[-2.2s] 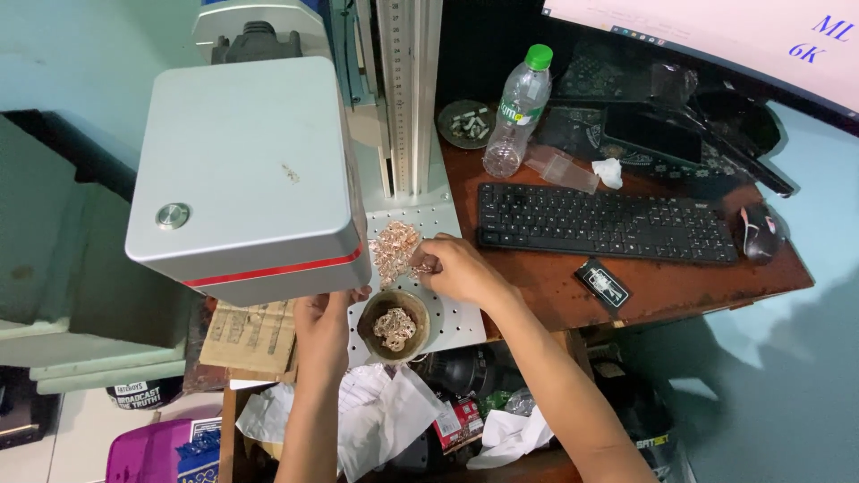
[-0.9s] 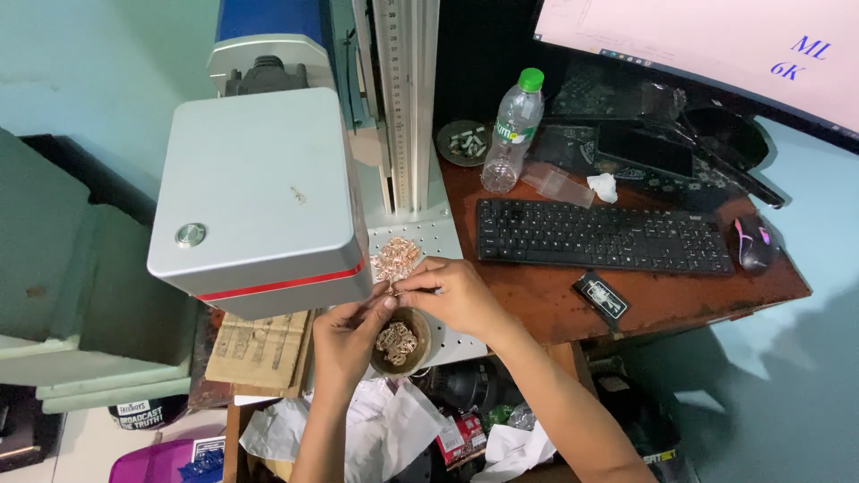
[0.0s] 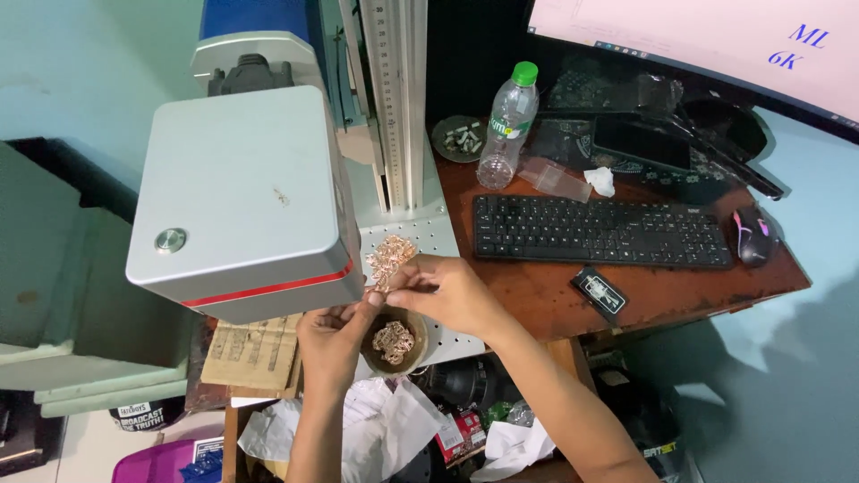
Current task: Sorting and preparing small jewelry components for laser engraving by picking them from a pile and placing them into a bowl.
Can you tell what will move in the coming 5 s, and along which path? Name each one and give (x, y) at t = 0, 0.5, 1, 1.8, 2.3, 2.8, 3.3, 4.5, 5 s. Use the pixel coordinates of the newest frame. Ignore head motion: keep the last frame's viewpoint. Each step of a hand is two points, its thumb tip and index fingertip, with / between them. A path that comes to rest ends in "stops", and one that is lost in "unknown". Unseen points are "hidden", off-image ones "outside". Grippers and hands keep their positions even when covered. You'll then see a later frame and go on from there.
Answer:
small rose-gold jewelry piece: (380, 291) (375, 295) (372, 298) (378, 297) (370, 295) (388, 313) (389, 314) (374, 298) (378, 301)
left hand: (381, 300)/(370, 290) (375, 305)/(358, 290) (374, 303)/(357, 291) (379, 309)/(356, 291) (368, 309)/(352, 299) (391, 319)/(374, 304) (385, 327)/(369, 306) (373, 303)/(364, 298) (378, 307)/(370, 301)
right hand: (391, 305)/(388, 288) (379, 310)/(389, 292) (377, 304)/(374, 290) (388, 302)/(386, 294) (399, 314)/(390, 301) (394, 316)/(385, 307) (392, 308)/(388, 307) (377, 311)/(375, 292) (386, 298)/(380, 293)

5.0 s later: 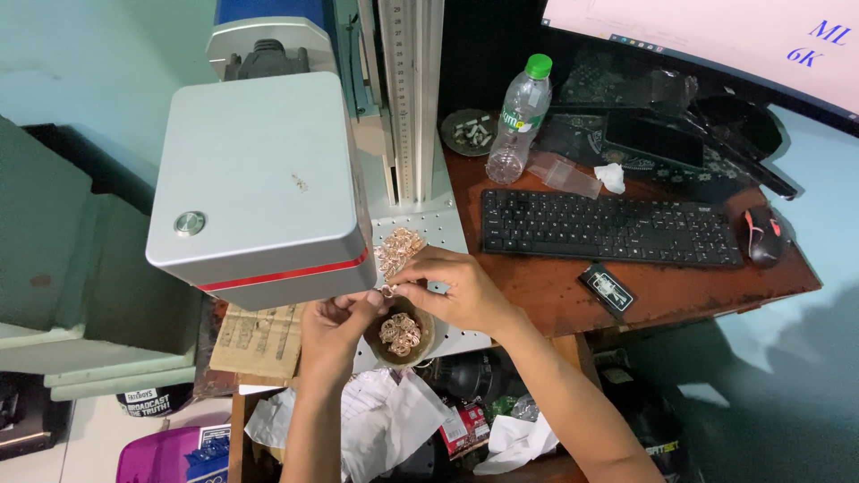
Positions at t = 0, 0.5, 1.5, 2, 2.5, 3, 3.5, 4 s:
small rose-gold jewelry piece: hidden hidden (425, 273) (429, 269) (400, 291) (390, 291) (380, 292) (392, 299)
left hand: (386, 297)/(377, 291) (360, 286)/(364, 288) (350, 277)/(362, 283) (363, 281)/(369, 283) (403, 307)/(392, 286) (391, 298)/(384, 281) (384, 298)/(386, 303) (397, 306)/(396, 304)
right hand: (394, 288)/(389, 283) (404, 299)/(397, 296) (433, 273)/(430, 272) (435, 269)/(434, 266) (405, 280)/(409, 286) (402, 281)/(403, 289) (409, 274)/(394, 267) (398, 304)/(390, 294)

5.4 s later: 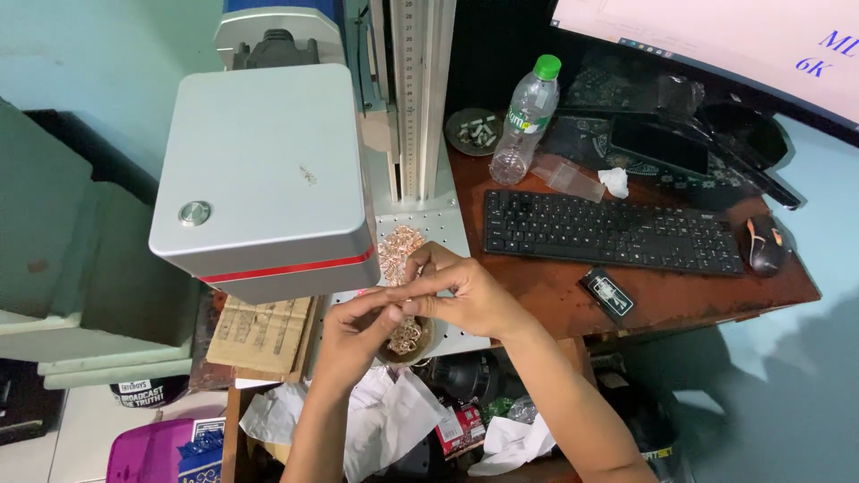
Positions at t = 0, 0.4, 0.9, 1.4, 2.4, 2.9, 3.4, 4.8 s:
small rose-gold jewelry piece: hidden hidden hidden hidden (417, 273) (412, 295) (409, 294) hidden
left hand: (408, 310)/(409, 298) (400, 310)/(400, 306) (397, 314)/(404, 313) (347, 278)/(359, 293) (350, 276)/(361, 285) (417, 310)/(411, 286) (405, 301)/(408, 289) (340, 278)/(350, 272)
right hand: (401, 311)/(391, 296) (408, 299)/(401, 285) (413, 284)/(406, 287) (407, 296)/(397, 287) (424, 270)/(421, 266) (422, 287)/(418, 274) (422, 290)/(417, 277) (416, 274)/(414, 269)

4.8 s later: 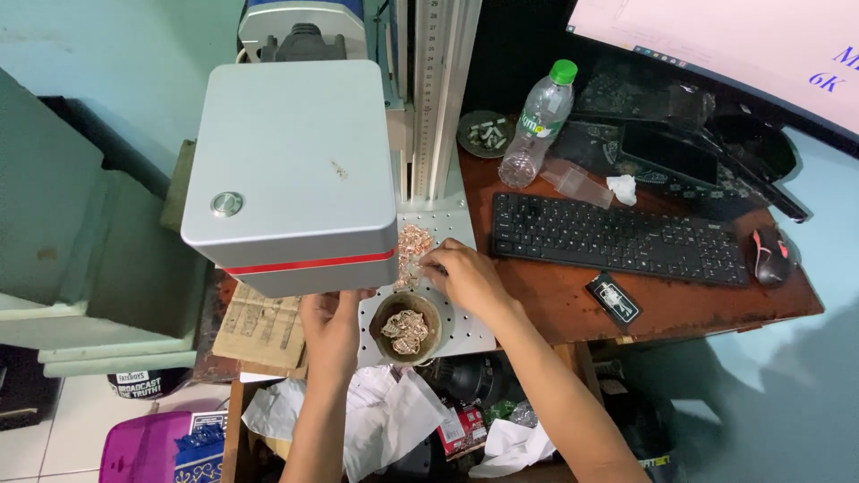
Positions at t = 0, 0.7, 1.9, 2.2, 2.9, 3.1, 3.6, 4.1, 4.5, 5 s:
small rose-gold jewelry piece: (417, 271) (404, 278) (417, 329) (423, 327) hidden hidden hidden hidden hidden hidden
small rose-gold jewelry piece: hidden hidden hidden hidden hidden hidden (412, 269) (409, 268) (408, 286) (410, 292)
left hand: (351, 275)/(361, 270) (406, 285)/(403, 286) (425, 346)/(425, 341) (425, 347)/(423, 336) (354, 275)/(364, 293) (356, 274)/(364, 291) (360, 276)/(371, 295) (410, 294)/(406, 290) (407, 295)/(409, 300) (404, 298)/(411, 300)
right hand: (425, 274)/(423, 269) (413, 272)/(412, 268) (422, 333)/(419, 323) (424, 319)/(425, 315) (405, 288)/(419, 278) (407, 286)/(409, 272) (417, 277)/(415, 271) (420, 265)/(418, 246) (413, 281)/(412, 280) (412, 278)/(410, 274)

